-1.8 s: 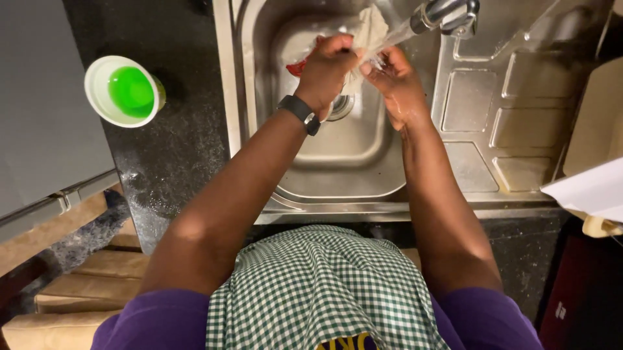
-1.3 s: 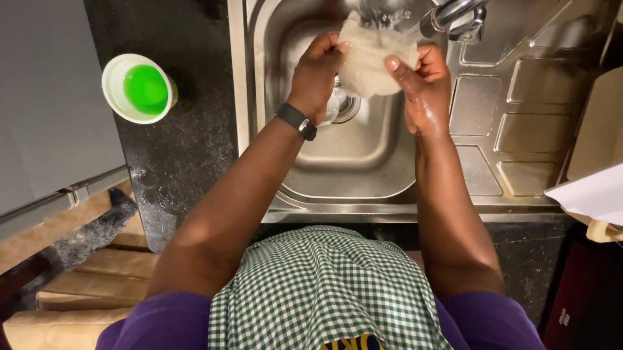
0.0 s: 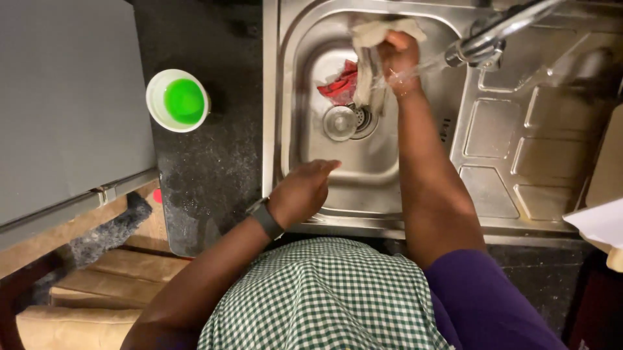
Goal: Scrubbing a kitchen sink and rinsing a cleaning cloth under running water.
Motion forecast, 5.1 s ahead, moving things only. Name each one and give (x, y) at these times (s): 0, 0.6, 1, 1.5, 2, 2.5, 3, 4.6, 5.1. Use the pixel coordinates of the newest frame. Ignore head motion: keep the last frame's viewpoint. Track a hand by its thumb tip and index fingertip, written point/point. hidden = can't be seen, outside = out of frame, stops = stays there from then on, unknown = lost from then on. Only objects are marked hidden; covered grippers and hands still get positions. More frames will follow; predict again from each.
beige cleaning cloth: (375, 44) (375, 69) (377, 49) (351, 65) (390, 118) (368, 173) (328, 153) (388, 117) (395, 81)
larger red scouring pad: (337, 85) (337, 85) (331, 86) (321, 141) (385, 71) stops
left hand: (324, 182)/(340, 163) (316, 193)/(329, 181) (322, 190)/(331, 179) (319, 189)/(328, 180) (321, 188)/(328, 181) (304, 190)/(312, 185) (292, 170)/(303, 169) (297, 177)/(308, 178) (301, 180)/(312, 183)
right hand: (381, 34)/(379, 35) (401, 49)/(391, 46) (355, 68)/(350, 61) (342, 89)/(338, 66) (402, 139)/(406, 130) (368, 214)/(376, 212) (338, 115)/(339, 102) (390, 78)/(401, 64) (402, 85)/(401, 80)

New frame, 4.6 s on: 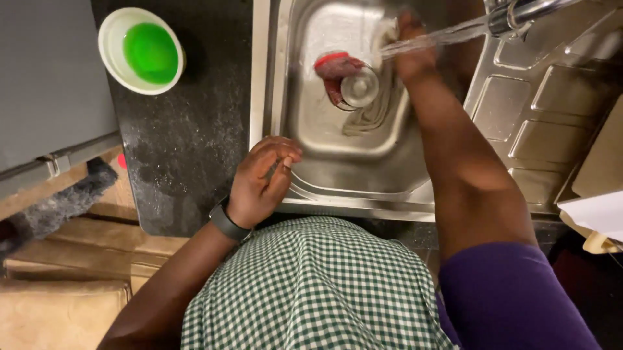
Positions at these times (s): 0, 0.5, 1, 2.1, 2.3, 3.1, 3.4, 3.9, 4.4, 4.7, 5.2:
beige cleaning cloth: (380, 87) (388, 46) (333, 141) (403, 44) (396, 53) (393, 75) (393, 102) (407, 99) (420, 124) (406, 128) (415, 137)
left hand: (287, 159)/(299, 159) (292, 162)/(304, 166) (287, 163)/(296, 168) (415, 43)/(405, 44) (406, 55)/(397, 51) (399, 34)/(402, 39) (377, 78)/(374, 81) (416, 118)/(414, 124) (437, 147)/(435, 150) (423, 147)/(414, 144) (402, 129)/(388, 107)
right hand: (386, 43)/(398, 27) (396, 51)/(395, 46) (341, 149)/(344, 139) (438, 88)/(430, 75) (417, 27)/(393, 33) (396, 100)/(409, 75) (422, 126)/(433, 92) (441, 81)/(410, 54) (423, 99)/(418, 68) (396, 107)/(395, 111) (405, 96)/(398, 87)

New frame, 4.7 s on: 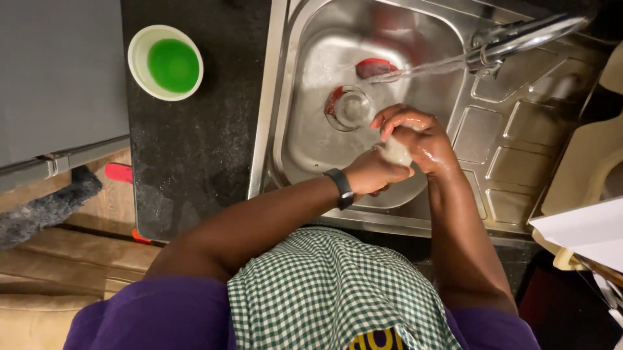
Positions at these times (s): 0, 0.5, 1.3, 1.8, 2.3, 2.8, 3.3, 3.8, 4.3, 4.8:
beige cleaning cloth: (395, 150) (404, 158) (418, 173) (378, 149) (365, 159) (352, 171) (339, 182) (335, 193) (337, 188) (323, 184)
larger red scouring pad: (377, 69) (377, 69) (377, 69) (377, 69) (377, 69) (377, 69) (377, 69) (372, 71) (331, 70) (364, 90)
smaller red scouring pad: (333, 99) (333, 99) (333, 99) (333, 99) (333, 99) (333, 99) (333, 99) (359, 88) (362, 102) (366, 117)
round metal drain lid: (352, 108) (352, 108) (352, 108) (352, 108) (352, 108) (352, 108) (338, 140) stops
left hand: (410, 168)/(402, 165) (391, 152)/(378, 132) (430, 195)/(426, 191) (397, 168)/(385, 151) (349, 151)/(342, 143) (331, 147)/(328, 135) (323, 166)/(322, 172) (312, 194)/(327, 176) (318, 199)/(329, 172) (313, 198)/(319, 168)
right hand: (387, 130)/(386, 133) (395, 122)/(388, 113) (437, 124)/(417, 96) (391, 103)/(381, 103) (364, 107)/(373, 101) (373, 123)/(380, 121) (338, 125)/(341, 116) (365, 77)/(362, 61) (335, 83)/(343, 61) (365, 73)/(363, 74)

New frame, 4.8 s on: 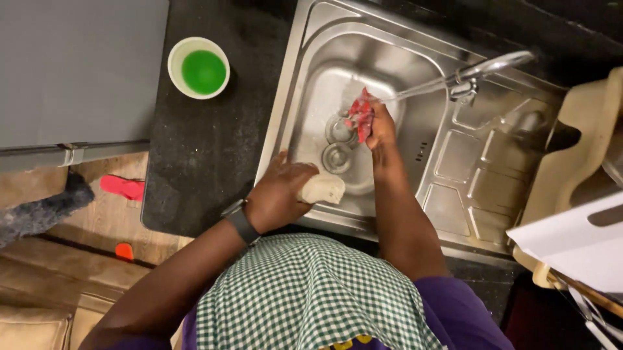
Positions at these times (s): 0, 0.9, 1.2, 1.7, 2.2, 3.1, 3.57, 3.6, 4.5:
beige cleaning cloth: (322, 189) (299, 201) (288, 205) (273, 206) (265, 189) (245, 188) (242, 194) (241, 195) (242, 190)
larger red scouring pad: (362, 110) (405, 123) (391, 118) (366, 107) (336, 95) outside stops
smaller red scouring pad: (363, 130) (394, 147) hidden hidden hidden hidden (258, 1) stops
left hand: (311, 202)/(320, 173) (304, 221)/(300, 190) (293, 223)/(288, 191) (281, 223)/(272, 190) (271, 214)/(265, 179) (261, 210)/(248, 175) (257, 215)/(243, 179) (256, 215)/(242, 178) (255, 210)/(243, 175)
right hand: (363, 100)/(361, 100) (403, 99)/(413, 83) (383, 98)/(381, 110) (366, 108)/(370, 124) (327, 86)/(335, 97) (386, 130)/(383, 128) (333, 168)/(341, 144) (340, 171)/(343, 149) (355, 133)/(352, 131)

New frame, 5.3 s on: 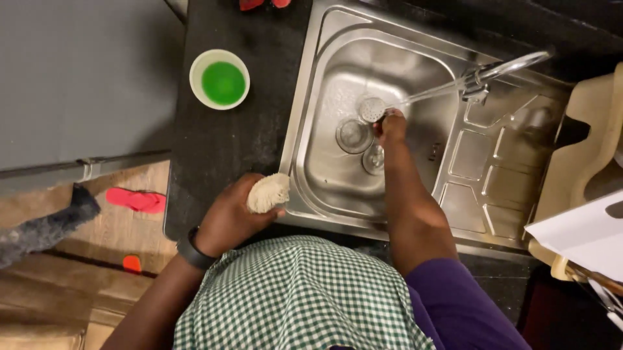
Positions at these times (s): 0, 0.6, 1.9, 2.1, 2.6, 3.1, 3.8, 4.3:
round metal drain lid: (375, 159) (375, 159) (375, 159) (375, 159) (375, 159) (375, 159) (375, 159) (370, 122)
perforated metal drain basket: (372, 110) (361, 113) (385, 106) stops
right hand: (391, 112)/(387, 107) (384, 111)/(378, 107) (353, 146)/(352, 156) (381, 107)/(374, 115) (389, 88)/(390, 96) (358, 112)/(348, 118) (369, 133)/(373, 126) (369, 135)/(379, 122)

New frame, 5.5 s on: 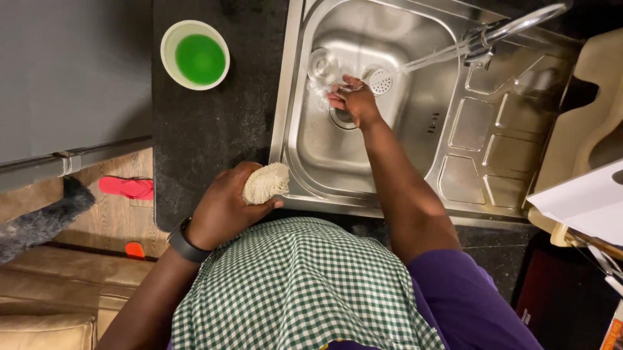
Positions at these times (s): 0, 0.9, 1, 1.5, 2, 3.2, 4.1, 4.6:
perforated metal drain basket: (379, 81) (345, 70) (345, 64) (348, 57) stops
left hand: (282, 200)/(266, 166) (279, 205)/(266, 173) (280, 207)/(267, 173) (278, 205)/(264, 173) (280, 204)/(265, 170) (279, 202)/(264, 167) (284, 207)/(272, 172) (288, 209)/(277, 175)
right hand: (338, 87)/(345, 76) (335, 80)/(356, 65) (335, 72)/(353, 64) (351, 62)/(336, 75) (369, 63)/(362, 72) (392, 117)/(390, 114) (471, 62)/(488, 49) (503, 45)/(480, 52)

